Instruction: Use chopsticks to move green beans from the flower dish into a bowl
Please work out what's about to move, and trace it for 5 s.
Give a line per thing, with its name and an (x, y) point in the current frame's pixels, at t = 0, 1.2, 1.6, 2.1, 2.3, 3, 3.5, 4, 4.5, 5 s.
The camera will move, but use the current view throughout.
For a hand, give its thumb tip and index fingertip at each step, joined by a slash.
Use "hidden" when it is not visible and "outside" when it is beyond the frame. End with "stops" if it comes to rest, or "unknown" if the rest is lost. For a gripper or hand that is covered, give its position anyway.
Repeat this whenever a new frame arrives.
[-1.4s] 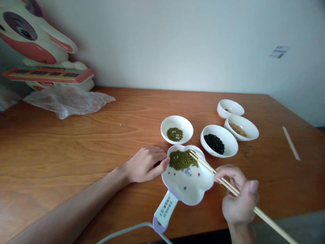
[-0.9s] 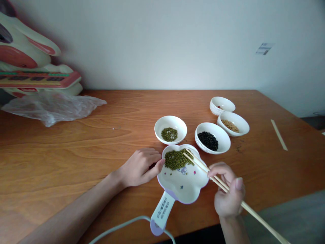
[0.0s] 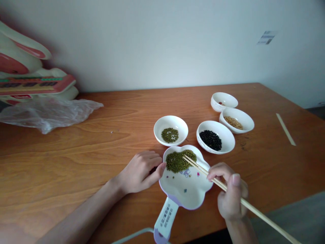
pair of wooden chopsticks: (231, 193) (227, 189) (227, 189) (230, 191) (234, 190) (236, 140) (235, 149) (233, 155) (228, 157) (224, 156)
right hand: (234, 177)/(209, 182) (229, 174)/(207, 180) (222, 171)/(208, 179) (230, 172)/(212, 182) (246, 175)/(221, 184) (235, 117)/(218, 140) (225, 131)/(217, 156) (225, 134)/(217, 162) (215, 140)/(215, 164) (211, 138)/(210, 164)

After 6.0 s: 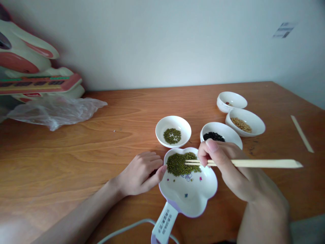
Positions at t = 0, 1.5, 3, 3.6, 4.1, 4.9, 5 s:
pair of wooden chopsticks: (230, 163) (233, 168) (241, 158) (242, 178) (231, 181) (226, 174) (234, 176)
right hand: (208, 144)/(211, 168) (207, 148)/(210, 170) (262, 136)/(221, 161) (221, 157)/(222, 183) (206, 159)/(210, 182) (202, 155)/(211, 181) (216, 152)/(216, 182)

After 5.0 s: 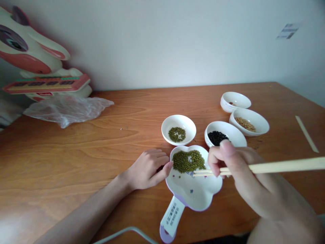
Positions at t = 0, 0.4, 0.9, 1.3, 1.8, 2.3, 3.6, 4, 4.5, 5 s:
pair of wooden chopsticks: (241, 169) (244, 147) (230, 175) (221, 179) (220, 177) (218, 178) (217, 181) (221, 179) (244, 151) (286, 179)
right hand: (224, 147)/(223, 176) (280, 122)/(227, 148) (208, 158)/(211, 185) (192, 162)/(203, 185) (190, 161)/(202, 184) (188, 162)/(198, 183) (185, 162)/(196, 184) (190, 160)/(202, 183) (276, 128)/(225, 150) outside/(266, 177)

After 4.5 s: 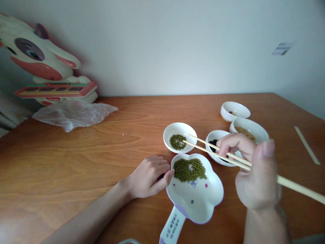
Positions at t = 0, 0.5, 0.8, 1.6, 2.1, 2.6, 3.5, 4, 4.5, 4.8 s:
pair of wooden chopsticks: (244, 163) (286, 193) (275, 236) (254, 223) (242, 218) (240, 216) (242, 215) (245, 217) (242, 215) (241, 214)
right hand: (272, 143)/(225, 161) outside/(266, 190) outside/(257, 229) outside/(241, 212) (278, 221)/(228, 209) (281, 223)/(228, 207) (269, 212)/(223, 202) (280, 220)/(227, 207) (265, 209)/(222, 202) (267, 211)/(223, 204)

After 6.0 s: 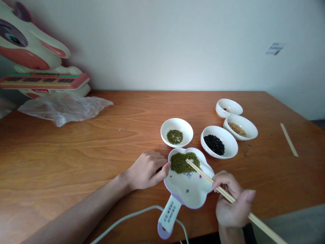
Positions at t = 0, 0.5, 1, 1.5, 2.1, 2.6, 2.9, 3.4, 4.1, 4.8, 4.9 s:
pair of wooden chopsticks: (229, 197) (229, 196) (231, 197) (231, 185) (232, 197) (231, 196) (231, 198) (230, 197) (231, 199) stops
right hand: (259, 197)/(215, 191) (251, 191)/(212, 187) (247, 189)/(212, 187) (271, 192)/(214, 174) (263, 200)/(216, 187) (249, 189)/(212, 185) (247, 189)/(211, 187) (243, 187)/(209, 186) (248, 191)/(210, 188) stops

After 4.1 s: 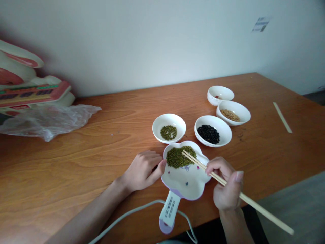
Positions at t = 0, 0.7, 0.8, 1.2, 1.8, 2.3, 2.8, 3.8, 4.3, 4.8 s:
pair of wooden chopsticks: (227, 185) (226, 186) (227, 186) (227, 190) (231, 191) (226, 189) (229, 188) (242, 183) (232, 187) (226, 190)
right hand: (242, 175)/(207, 177) (241, 177)/(207, 177) (242, 178)/(208, 178) (241, 182)/(208, 180) (252, 187)/(211, 182) (240, 180)/(207, 180) (242, 177)/(208, 180) (277, 171)/(225, 175) (259, 177)/(215, 180) (236, 175)/(205, 179)

